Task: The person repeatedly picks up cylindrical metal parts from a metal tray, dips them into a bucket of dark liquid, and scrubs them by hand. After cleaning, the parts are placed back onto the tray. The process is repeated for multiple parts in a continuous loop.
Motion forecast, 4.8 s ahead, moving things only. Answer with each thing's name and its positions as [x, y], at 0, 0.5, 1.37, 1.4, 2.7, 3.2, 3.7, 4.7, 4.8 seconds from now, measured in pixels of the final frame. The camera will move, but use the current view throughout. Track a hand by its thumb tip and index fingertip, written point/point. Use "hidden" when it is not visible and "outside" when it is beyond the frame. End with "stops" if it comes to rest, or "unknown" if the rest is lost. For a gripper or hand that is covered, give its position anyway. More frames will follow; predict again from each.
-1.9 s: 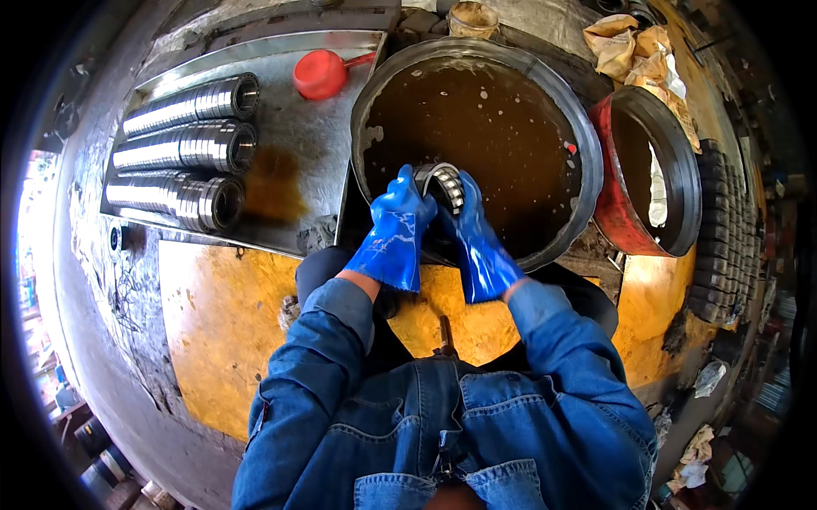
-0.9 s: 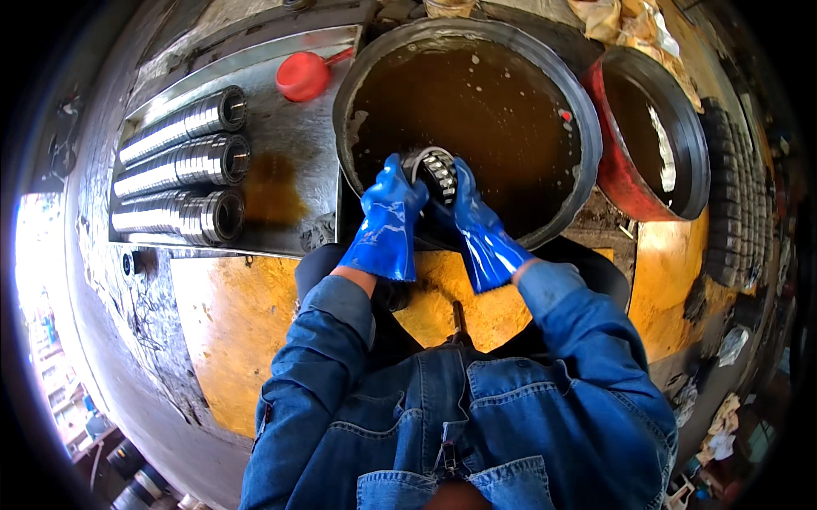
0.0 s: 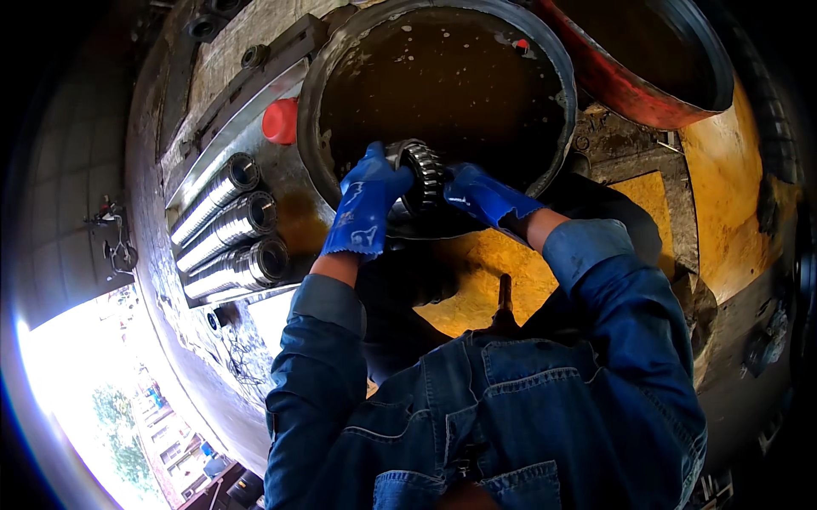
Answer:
steel roller bearing: [416, 177] [408, 177] [414, 170] [414, 170] [416, 165] [417, 164] stops
left hand: [404, 169]/[374, 149] [377, 151]/[397, 151] [392, 155]/[402, 150] [398, 157]/[402, 151] [417, 162]/[399, 153] [419, 162]/[400, 153] [418, 157]/[406, 149] [359, 155]/[384, 146] [359, 153]/[383, 145]
right hand: [441, 191]/[438, 183] [427, 196]/[427, 186] [416, 215]/[414, 200] [418, 217]/[415, 201] [416, 171]/[406, 174] [413, 182]/[407, 175] [419, 191]/[413, 177] [386, 217]/[398, 199] [391, 218]/[402, 200]

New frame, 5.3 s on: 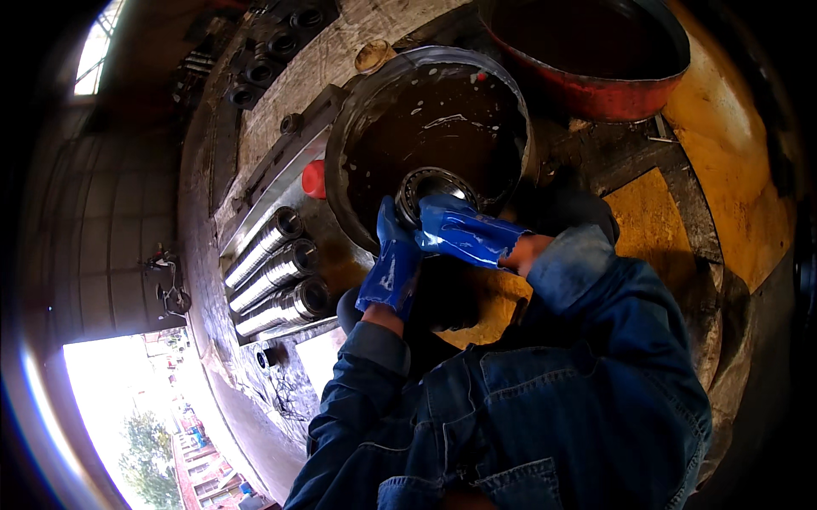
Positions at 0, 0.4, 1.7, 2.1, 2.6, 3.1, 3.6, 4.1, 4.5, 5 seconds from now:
left hand: [382, 196]/[405, 189] [384, 201]/[405, 191] [399, 189]/[413, 182] [392, 196]/[411, 187] [389, 199]/[407, 191] [389, 199]/[407, 193] [388, 200]/[406, 194] [387, 200]/[405, 193] [388, 201]/[405, 194] [393, 202]/[412, 193]

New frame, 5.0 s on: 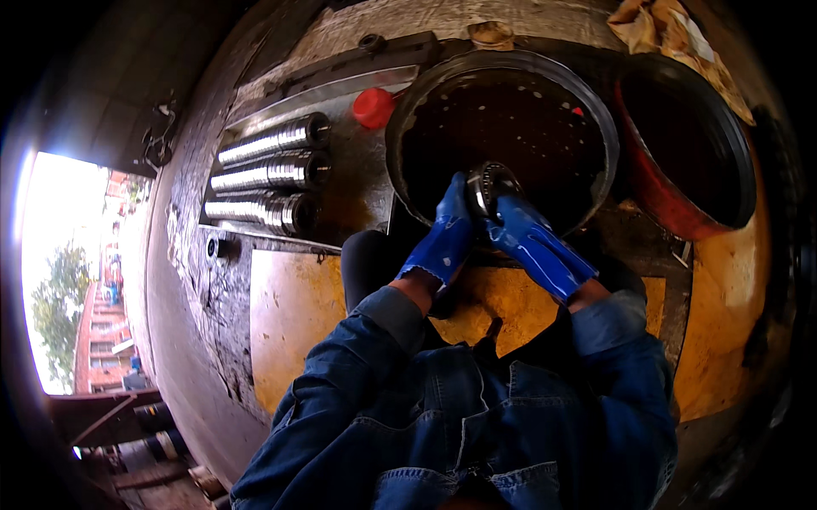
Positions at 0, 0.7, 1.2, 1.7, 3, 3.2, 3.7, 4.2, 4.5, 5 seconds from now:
steel roller bearing: [492, 191] [385, 166] [360, 191] [369, 168] [324, 127] stops
left hand: [459, 172]/[479, 174] [346, 147]/[378, 144] [310, 223]/[305, 239] [311, 240]/[303, 256] [325, 247]/[324, 257] [325, 248]/[325, 256] [318, 235]/[326, 244] [354, 139]/[363, 134] [406, 130]/[415, 127] [401, 124]/[408, 124]
right hand: [482, 223]/[482, 210] [390, 153]/[413, 151] [348, 176]/[366, 182] [354, 142]/[361, 151] [319, 142]/[327, 133] [320, 152]/[330, 142] [433, 144]/[437, 148] [530, 195]/[554, 187] [530, 173]/[555, 169] [503, 132]/[502, 126]

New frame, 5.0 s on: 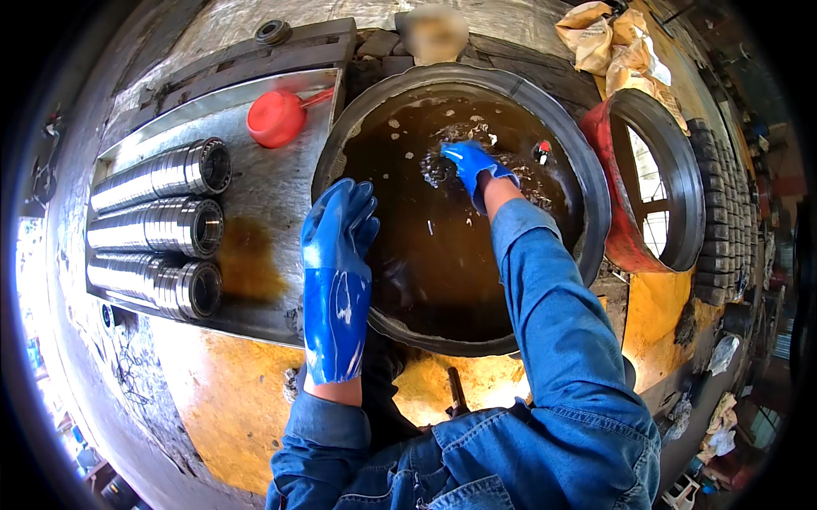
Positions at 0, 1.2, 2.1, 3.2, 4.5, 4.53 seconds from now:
steel roller bearing: hidden [436, 162] [443, 250] [438, 261] [444, 260] [446, 261]
left hand: [345, 189]/[350, 181] [369, 202]/[375, 199] [452, 250]/[448, 243] [451, 268]/[406, 235] [462, 266]/[416, 238] [461, 266]/[415, 239]
right hand: [448, 162]/[443, 152] [438, 186]/[435, 174] [409, 278]/[411, 253] [430, 294]/[419, 276] [430, 281]/[426, 267] [429, 283]/[423, 267]

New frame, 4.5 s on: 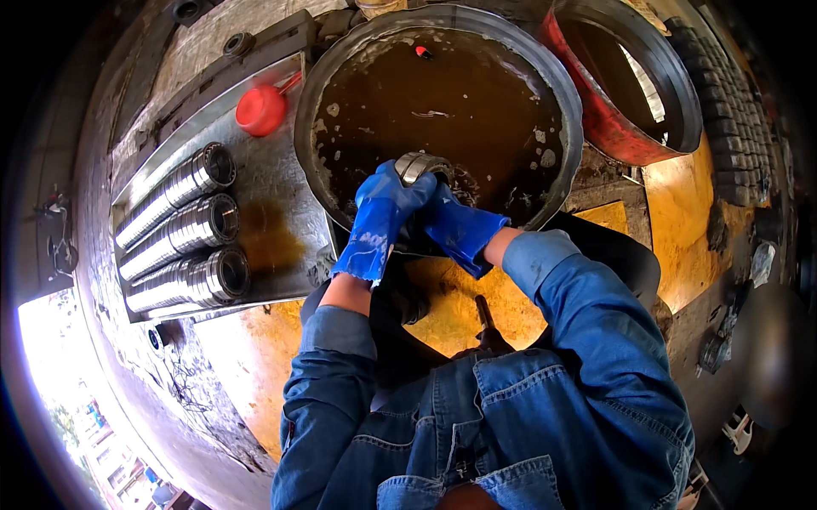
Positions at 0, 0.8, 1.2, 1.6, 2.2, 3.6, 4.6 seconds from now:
steel roller bearing: [424, 180] [417, 181] [418, 181] [423, 180] [417, 182] stops
left hand: [435, 178]/[392, 169] [426, 180]/[394, 177] [429, 179]/[393, 171] [428, 180]/[388, 174] [427, 179]/[385, 174] [423, 186]/[403, 179] [419, 178]/[420, 171]
right hand: [415, 205]/[407, 192] [418, 222]/[408, 211] [420, 210]/[412, 211] [414, 221]/[411, 211] [422, 210]/[411, 213] [436, 210]/[430, 205] [439, 189]/[428, 185]

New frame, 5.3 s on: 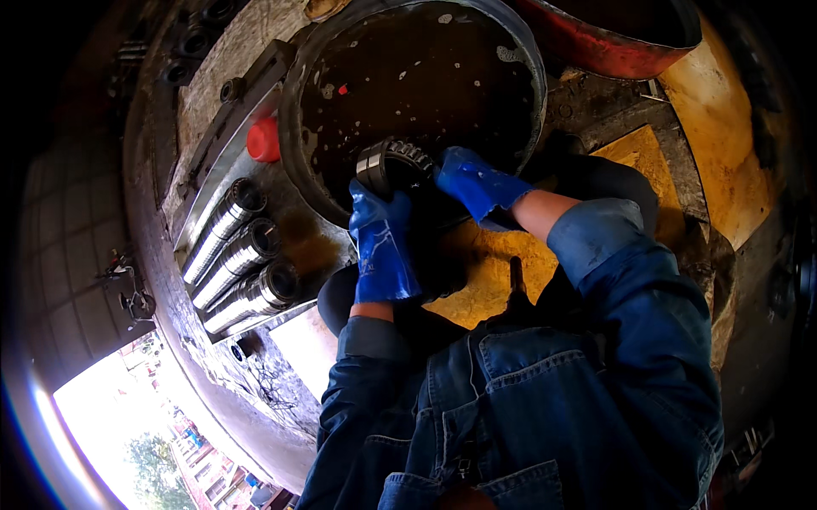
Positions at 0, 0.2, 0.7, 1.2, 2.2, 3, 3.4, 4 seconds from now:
steel roller bearing: [393, 173] [400, 170] [391, 175] [403, 157] [420, 171] [410, 161] [401, 164] [413, 159]
left hand: [404, 190]/[362, 177] [383, 179]/[371, 161] [370, 183]/[374, 165] [393, 176]/[357, 158] [397, 168]/[371, 160] stops
right hand: [439, 169]/[446, 167] [449, 192]/[456, 186] [450, 198]/[455, 199] [406, 157]/[410, 149] [386, 149]/[393, 153] [400, 159]/[401, 139] [401, 158]/[401, 136] [414, 168]/[418, 136]

